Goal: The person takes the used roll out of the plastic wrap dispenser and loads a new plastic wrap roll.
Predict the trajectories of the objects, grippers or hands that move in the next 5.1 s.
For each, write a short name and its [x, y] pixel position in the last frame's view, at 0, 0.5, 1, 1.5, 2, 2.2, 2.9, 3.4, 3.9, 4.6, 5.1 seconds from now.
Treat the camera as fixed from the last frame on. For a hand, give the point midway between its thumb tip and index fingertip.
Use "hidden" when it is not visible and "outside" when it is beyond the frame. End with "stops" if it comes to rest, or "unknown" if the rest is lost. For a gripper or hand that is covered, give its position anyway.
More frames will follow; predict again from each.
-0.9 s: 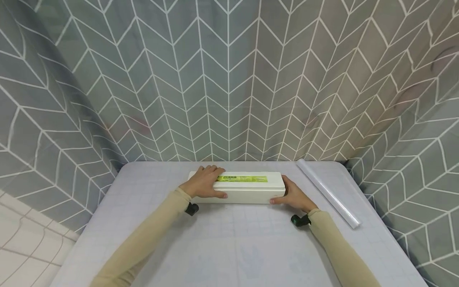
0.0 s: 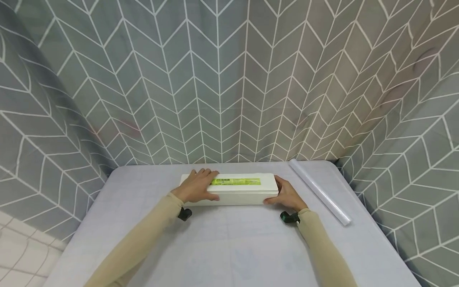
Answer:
white dispenser lid with green label: [229, 183] [229, 179] [208, 165] [178, 163] [143, 174] [130, 180] [114, 201] [121, 207] [122, 208] stops
left hand: [218, 186] [217, 185] [195, 170] [167, 168] [130, 182] [116, 190] [98, 212] [107, 219] stops

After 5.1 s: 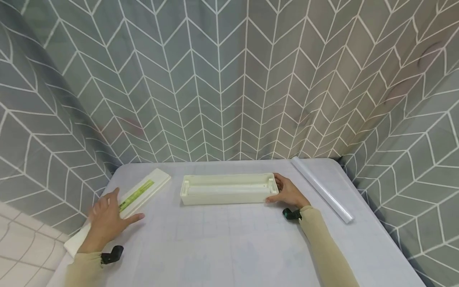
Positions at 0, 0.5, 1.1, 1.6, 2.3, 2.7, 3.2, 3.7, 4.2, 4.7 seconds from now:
right hand: [266, 187] [265, 189] [268, 180] [248, 176] [231, 189] [230, 189] [227, 190] [225, 189] [228, 190] [226, 184]

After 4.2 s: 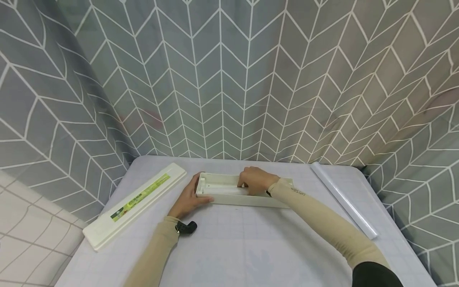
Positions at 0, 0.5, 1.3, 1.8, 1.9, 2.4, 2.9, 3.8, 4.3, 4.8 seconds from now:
thin white used roll: [243, 191] [244, 185] [251, 161] [247, 163] [247, 163] [243, 168] stops
right hand: [246, 192] [244, 185] [252, 163] [247, 164] [246, 165] [242, 168] [242, 169] [242, 171] [253, 167] [297, 169]

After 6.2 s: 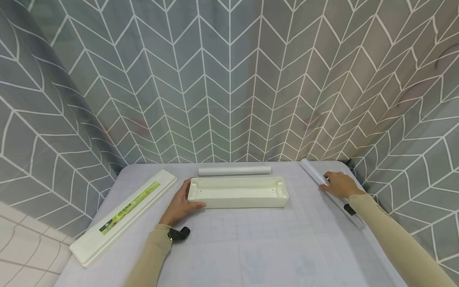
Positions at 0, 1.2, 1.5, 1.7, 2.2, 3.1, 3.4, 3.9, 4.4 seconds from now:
glossy new plastic wrap roll: [330, 191] [322, 171] [311, 167] [304, 164] [277, 163] [241, 176] [237, 180] [233, 186] [232, 189]
right hand: [324, 184] [314, 171] [303, 168] [296, 165] [267, 163] [234, 181] [230, 184] [228, 190] [227, 194]

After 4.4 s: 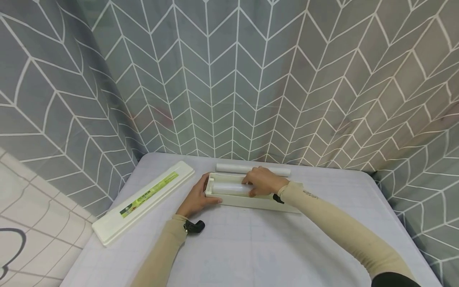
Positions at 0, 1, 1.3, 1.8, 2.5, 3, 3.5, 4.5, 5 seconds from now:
left hand: [217, 188] [217, 188] [217, 188] [217, 188] [216, 188] [215, 187] [201, 177] [151, 189] [151, 195]
right hand: [246, 193] [245, 194] [245, 193] [247, 192] [298, 187] [302, 198] [301, 199] [294, 196] [295, 197]

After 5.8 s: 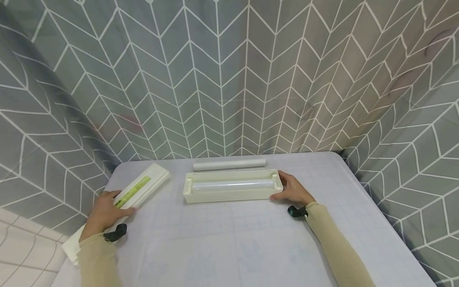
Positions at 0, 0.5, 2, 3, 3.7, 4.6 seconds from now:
white dispenser lid with green label: [123, 203] [138, 188] [235, 178] [236, 182] [235, 179] [234, 179]
left hand: [123, 202] [142, 189] [237, 179] stops

